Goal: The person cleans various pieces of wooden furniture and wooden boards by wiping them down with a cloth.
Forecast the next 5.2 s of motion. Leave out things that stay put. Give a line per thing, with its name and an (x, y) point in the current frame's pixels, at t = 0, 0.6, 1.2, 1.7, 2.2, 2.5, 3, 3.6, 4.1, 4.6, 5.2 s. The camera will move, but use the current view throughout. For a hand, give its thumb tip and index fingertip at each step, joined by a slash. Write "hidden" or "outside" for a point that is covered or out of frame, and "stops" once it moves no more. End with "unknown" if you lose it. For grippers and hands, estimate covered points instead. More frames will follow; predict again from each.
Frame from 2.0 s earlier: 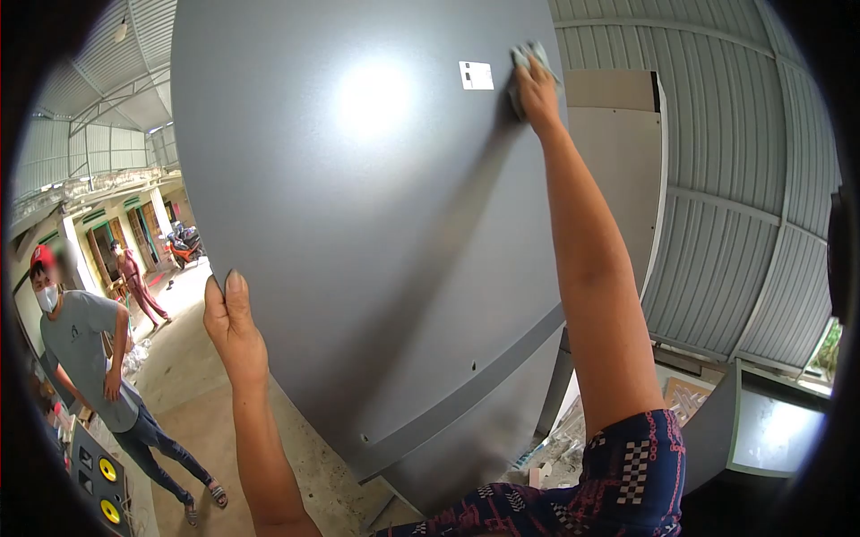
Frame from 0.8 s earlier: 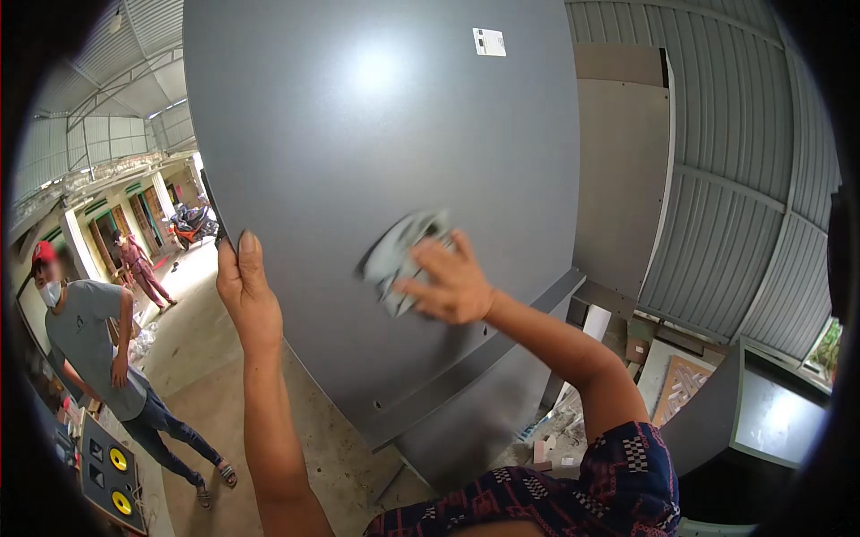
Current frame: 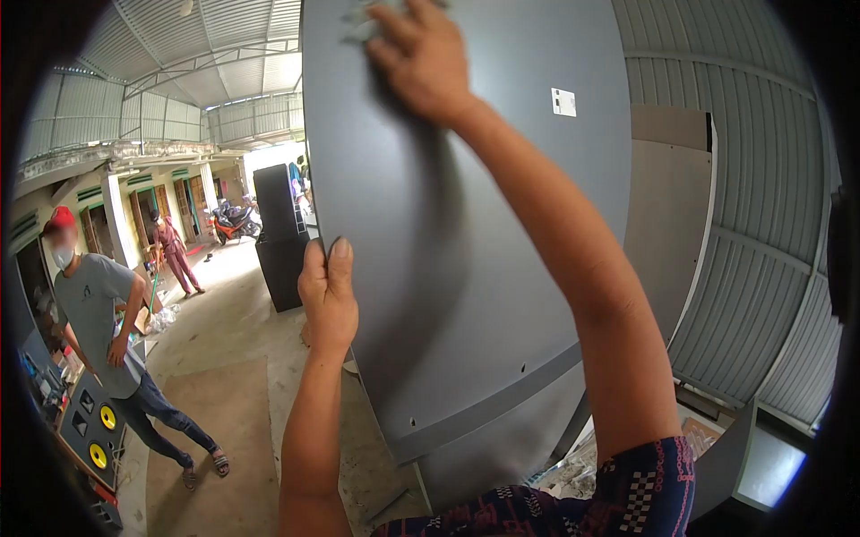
grey-green cleaning cloth: (370, 20) (330, 129) (284, 190) (258, 39) (350, 375) (365, 423) (340, 349) (529, 134) (600, 55) (624, 143) (603, 306)
left hand: (340, 241)/(342, 264) (304, 250)/(337, 255) (305, 348)/(325, 336) (385, 418)/(380, 407) (317, 421)/(339, 410) (322, 432)/(339, 426) (374, 422)/(364, 405) (385, 411)/(383, 409) (379, 412)/(369, 404) (362, 416)/(346, 405) (360, 417)/(349, 409)
right hand: (382, 43)/(390, 9) (337, 200)/(316, 158) (307, 251)/(306, 237) (272, 88)/(275, 67) (361, 420)/(350, 408) (376, 461)/(368, 455) (356, 391)/(337, 376) outside (591, 39)/(602, 35) (617, 148)/(627, 142) (597, 302)/(608, 301)

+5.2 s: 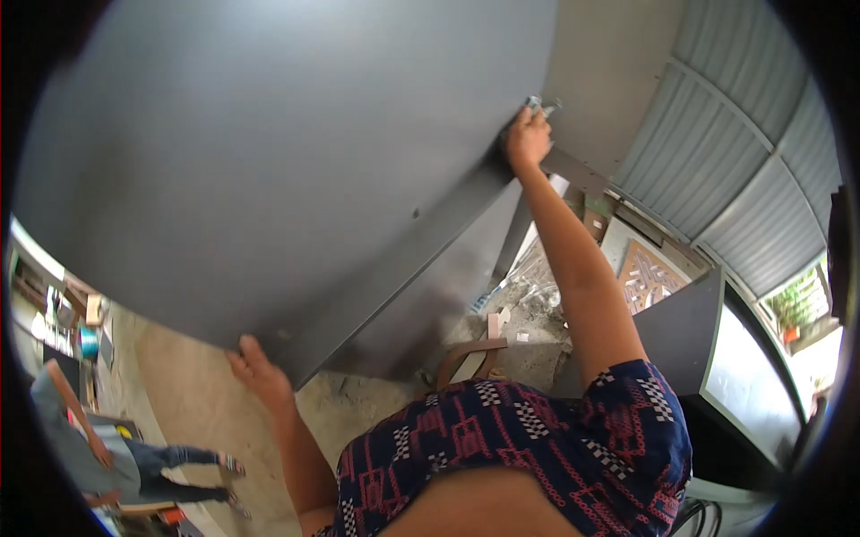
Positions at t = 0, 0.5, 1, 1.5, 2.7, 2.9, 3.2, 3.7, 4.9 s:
grey-green cleaning cloth: (533, 111) (523, 128) (479, 172) (328, 321) (645, 45) outside outside (546, 98) (545, 149)
left hand: (241, 336)/(234, 324) (255, 316)/(245, 298) (274, 301)/(272, 289) (291, 290)/(295, 283) (274, 301)/(264, 292) (265, 301)/(252, 298) (254, 313)/(245, 310) (252, 319)/(235, 318) (251, 320)/(233, 322)
right hand: (525, 106)/(540, 105) (515, 127)/(528, 128) (469, 183)/(483, 170) (361, 358)/(340, 345) (641, 57)/(649, 40) outside outside (562, 108)/(553, 104) (558, 166)/(556, 163)

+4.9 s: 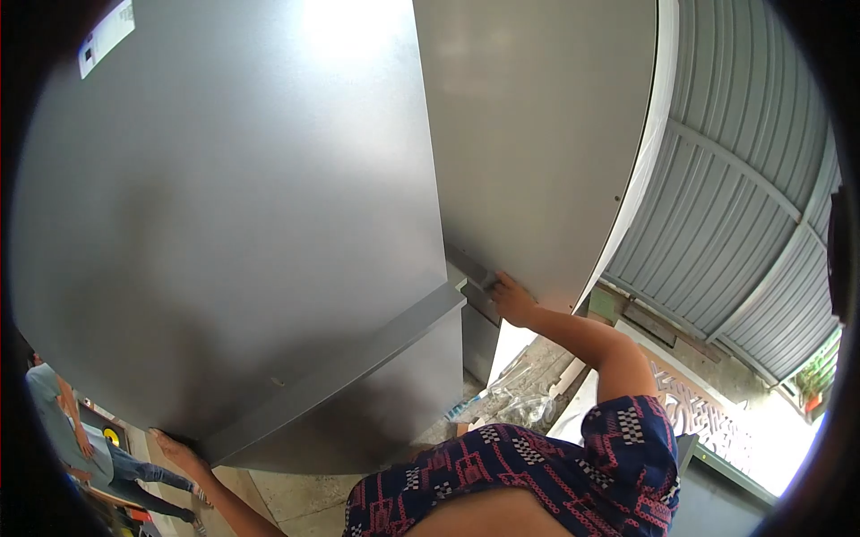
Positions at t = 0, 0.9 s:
grey-green cleaning cloth: (490, 285) (526, 251)
right hand: (502, 307)/(503, 302) (533, 268)/(517, 264)

